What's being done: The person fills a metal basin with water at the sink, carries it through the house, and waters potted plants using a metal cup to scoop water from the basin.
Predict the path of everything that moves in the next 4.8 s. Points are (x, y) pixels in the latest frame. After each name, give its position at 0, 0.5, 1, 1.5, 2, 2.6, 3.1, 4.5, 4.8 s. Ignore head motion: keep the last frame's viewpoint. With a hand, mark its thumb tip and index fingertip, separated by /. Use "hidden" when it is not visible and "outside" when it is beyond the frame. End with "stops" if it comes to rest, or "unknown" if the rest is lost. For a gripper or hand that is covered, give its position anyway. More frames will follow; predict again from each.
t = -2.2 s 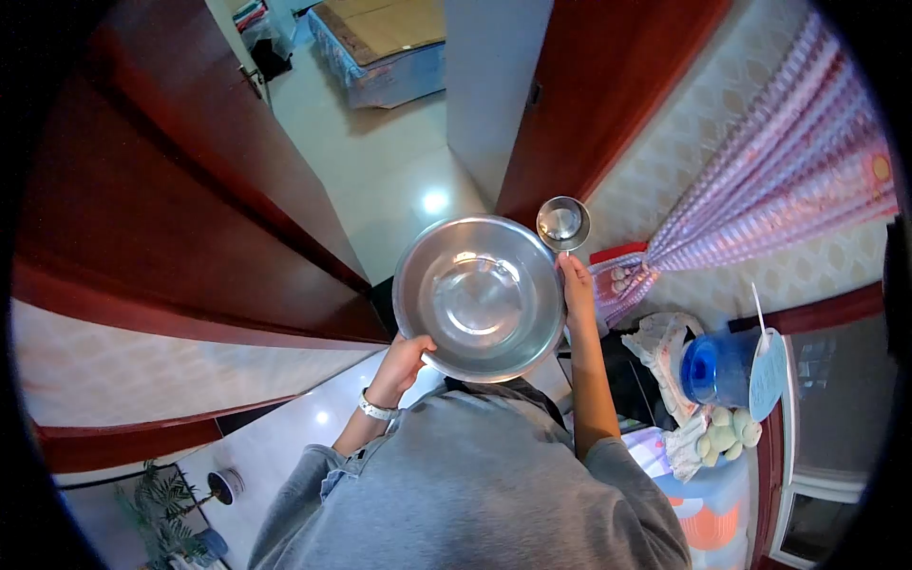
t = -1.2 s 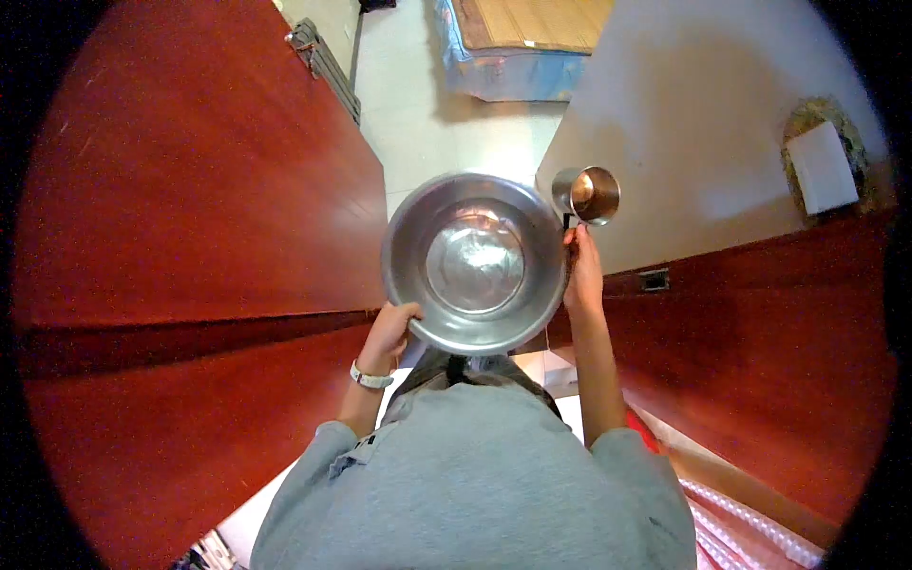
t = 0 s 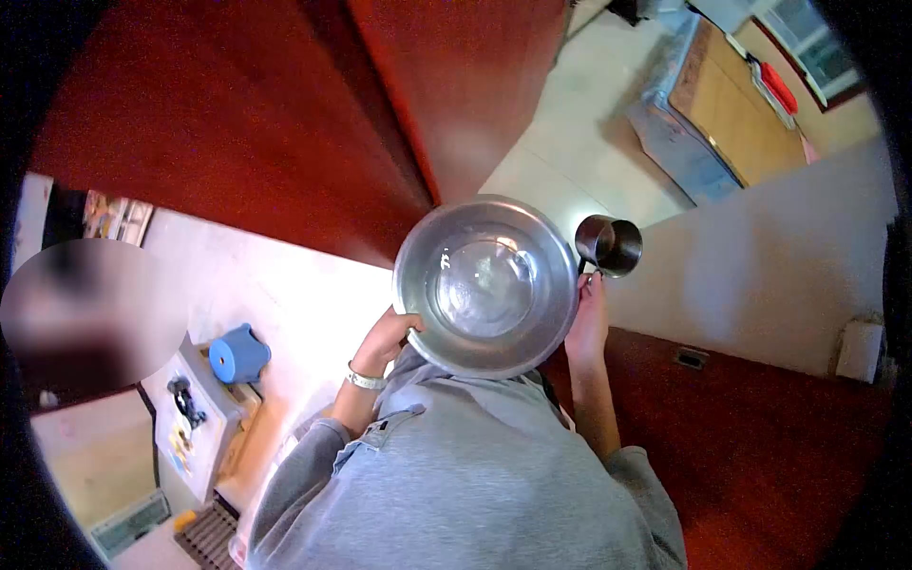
large metal basin: (486, 286) (472, 318) (393, 393) (260, 365) (147, 271) (96, 251) (83, 213) (69, 187) (67, 175)
small metal cup with handle: (608, 245) (607, 233) (515, 184) (240, 172) (144, 141) (102, 161) (89, 153) (68, 146) (63, 142)
left hand: (423, 324)/(429, 310) (408, 381)/(409, 358) (363, 473)/(363, 460) (287, 445)/(286, 433) (165, 350)/(167, 340) (97, 299)/(100, 294) (83, 249)/(84, 247) (63, 207)/(66, 205) (62, 191)/(63, 190)
right hand: (600, 276)/(587, 286) (603, 277)/(587, 294) (536, 250)/(529, 283) (274, 202)/(278, 233) (159, 151)/(159, 165) (108, 170)/(107, 181) (92, 159)/(91, 165) (70, 146)/(71, 149) (64, 140)/(67, 139)

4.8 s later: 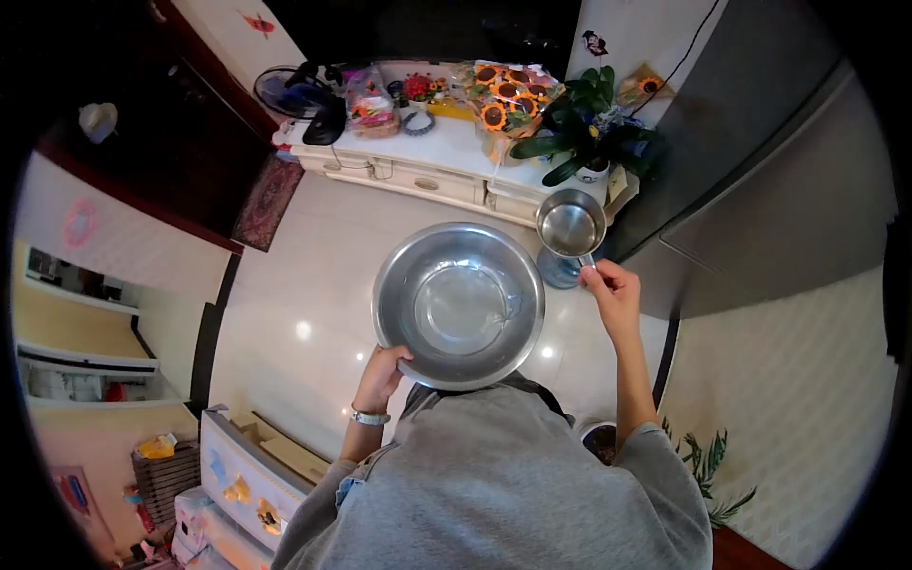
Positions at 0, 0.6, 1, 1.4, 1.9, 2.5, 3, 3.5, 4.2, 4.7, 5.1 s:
large metal basin: (459, 306) (497, 169) (507, 143) (498, 140) (512, 126) (559, 101) (559, 91) (535, 88) (523, 85) stops
small metal cup with handle: (571, 224) (522, 144) (523, 124) (528, 113) (553, 104) (604, 81) (629, 72) (596, 94) (592, 113) stops
left hand: (409, 349)/(414, 335) (450, 182)/(458, 176) (457, 148)/(470, 143) (450, 144)/(463, 140) (465, 131)/(474, 129) (521, 103)/(523, 103) (525, 94)/(526, 94) (505, 96)/(505, 95) (500, 93)/(496, 92) stops
right hand: (585, 270)/(589, 283) (517, 157)/(532, 165) (515, 133)/(525, 143) (534, 128)/(529, 140) (565, 116)/(558, 129) (621, 93)/(620, 102) (643, 83)/(642, 92) (606, 102)/(608, 109) (591, 114)/(598, 120) stops

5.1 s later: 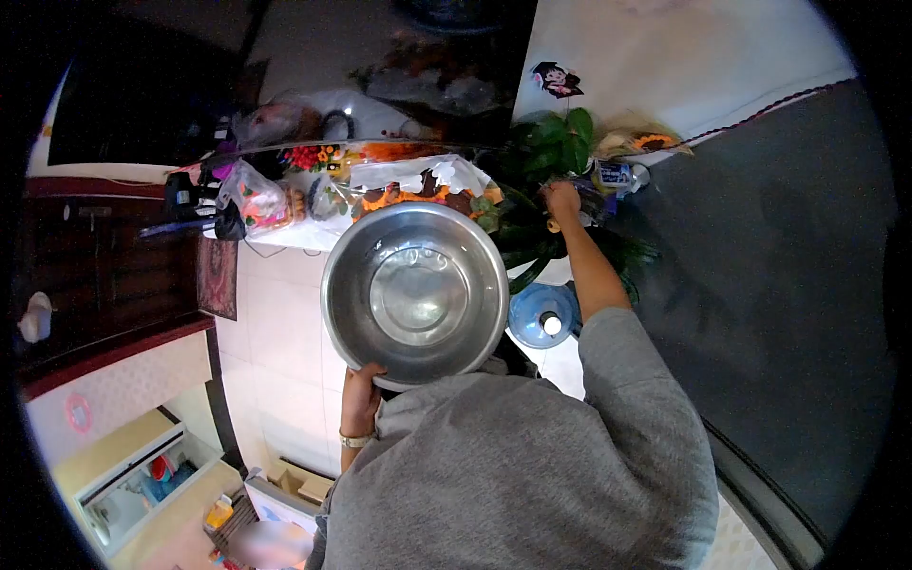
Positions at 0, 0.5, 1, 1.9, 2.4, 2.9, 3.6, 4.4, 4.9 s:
large metal basin: (415, 296) (436, 294) (446, 328) (452, 324) (467, 300) (445, 279) (442, 277) (448, 280) (449, 299)
small metal cup with handle: (547, 190) (589, 245) (476, 340) (482, 325) (596, 242) (552, 200) (552, 189) (554, 202) (520, 293)
left hand: (382, 369)/(378, 349) (382, 347)/(387, 330) (385, 356)/(396, 341) (389, 360)/(399, 337) (400, 351)/(407, 330) (395, 346)/(394, 325) (399, 350)/(397, 328) (399, 344)/(399, 325) (391, 346)/(397, 325)
right hand: (544, 189)/(555, 194) (610, 264)/(606, 283) (474, 346)/(499, 353) (517, 358)/(516, 374) (623, 278)/(614, 296) (567, 210)/(570, 223) (545, 188)/(555, 189) (564, 196)/(566, 206) (543, 301)/(562, 314)

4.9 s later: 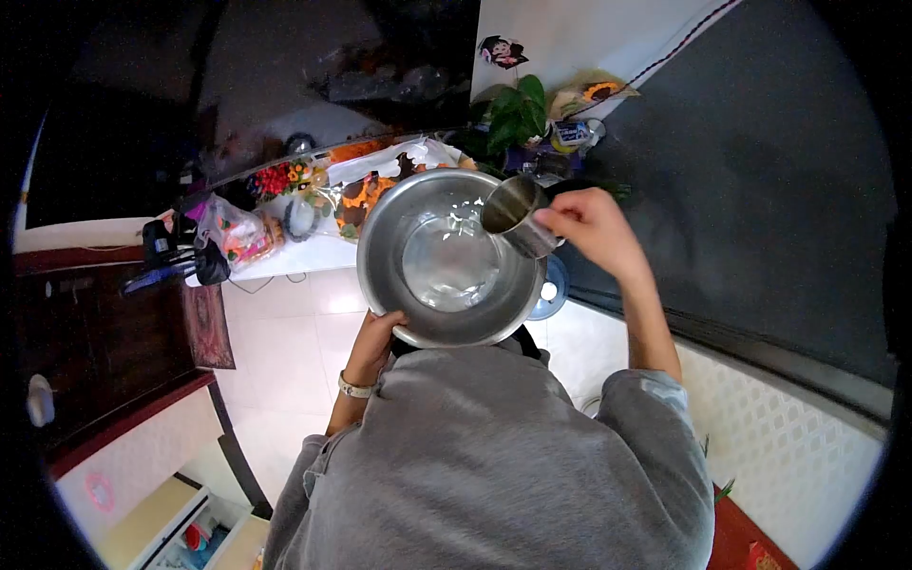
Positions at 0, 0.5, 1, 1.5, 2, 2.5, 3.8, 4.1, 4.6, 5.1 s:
large metal basin: (450, 258) (452, 279) (455, 278) (463, 262) (441, 244) (431, 239) (437, 250) (436, 266) (428, 283) (426, 289)
small metal cup with handle: (520, 217) (471, 267) (481, 252) (564, 195) (525, 157) (524, 156) (544, 165) (524, 195) (453, 269) (440, 269)
left hand: (404, 316)/(405, 297) (398, 327)/(404, 305) (398, 326)/(404, 301) (408, 316)/(409, 292) (403, 313)/(402, 301) (404, 314)/(399, 302) (395, 314)/(398, 301) (387, 321)/(390, 300) (375, 333)/(381, 312) (373, 335)/(380, 314)
right hand: (543, 216)/(563, 228) (473, 269)/(491, 269) (513, 271)/(524, 287) (602, 221)/(599, 244) (542, 166)/(547, 176) (521, 158)/(531, 164) (569, 166)/(573, 185) (559, 202)/(567, 228) (452, 281)/(478, 287) (462, 291)/(480, 300)

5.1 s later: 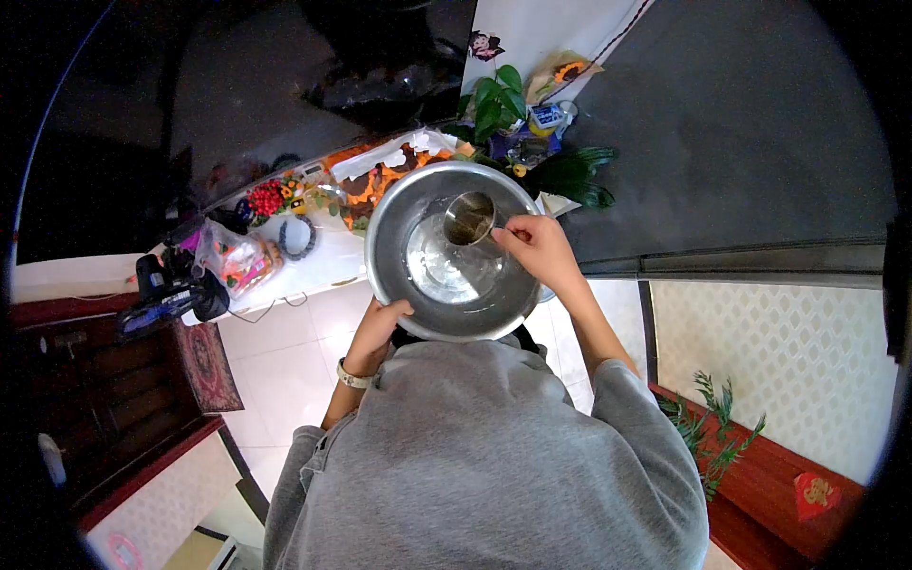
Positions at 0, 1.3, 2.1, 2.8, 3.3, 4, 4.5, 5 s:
large metal basin: (455, 252) (477, 231) (452, 227) (454, 224) (461, 224) (476, 241) (467, 247) (464, 249)
small metal cup with handle: (472, 221) (559, 210) (542, 204) (538, 206) (537, 214) (591, 195) (514, 239) (494, 234)
left hand: (409, 306)/(411, 286) (443, 287)/(439, 277) (438, 293)/(430, 286) (440, 288)/(431, 281) (441, 284)/(437, 283) (437, 291)/(433, 278) (423, 300)/(423, 280) (423, 306)/(422, 285)
right hand: (497, 235)/(513, 245) (574, 219)/(573, 229) (545, 198)/(548, 201) (536, 188)/(538, 178) (545, 219)/(544, 225) (617, 215)/(620, 229) (516, 236)/(529, 241) (500, 235)/(513, 239)

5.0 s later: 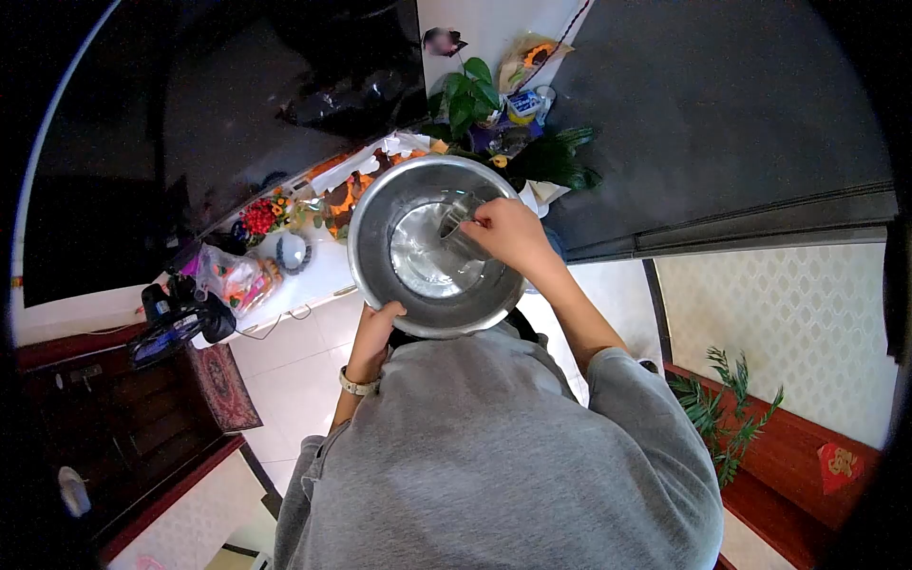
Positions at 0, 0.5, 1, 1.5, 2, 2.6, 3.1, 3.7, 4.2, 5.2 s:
large metal basin: (437, 247) (457, 241) (459, 230) (433, 223) (424, 226) (433, 215) (433, 217) (434, 214) (443, 219) (447, 230)
small metal cup with handle: (462, 228) (527, 196) (568, 200) (534, 195) (525, 199) (528, 199) (524, 198) (524, 207) (524, 211) (529, 198)
left hand: (402, 307)/(400, 287) (417, 298)/(417, 280) (421, 289)/(418, 271) (413, 290)/(404, 279) (416, 295)/(407, 287) (419, 276)/(407, 274) (424, 280)/(414, 276) (425, 276)/(417, 271) (432, 278)/(421, 274) (434, 293)/(433, 295)
right hand: (466, 229)/(482, 231) (563, 226)/(562, 242) (585, 219)/(584, 230) (543, 200)/(544, 211) (532, 202)/(536, 205) (533, 198)/(534, 200) (519, 181)/(520, 176) (525, 198)/(526, 196) (530, 212)/(534, 219) (541, 202)/(543, 205)

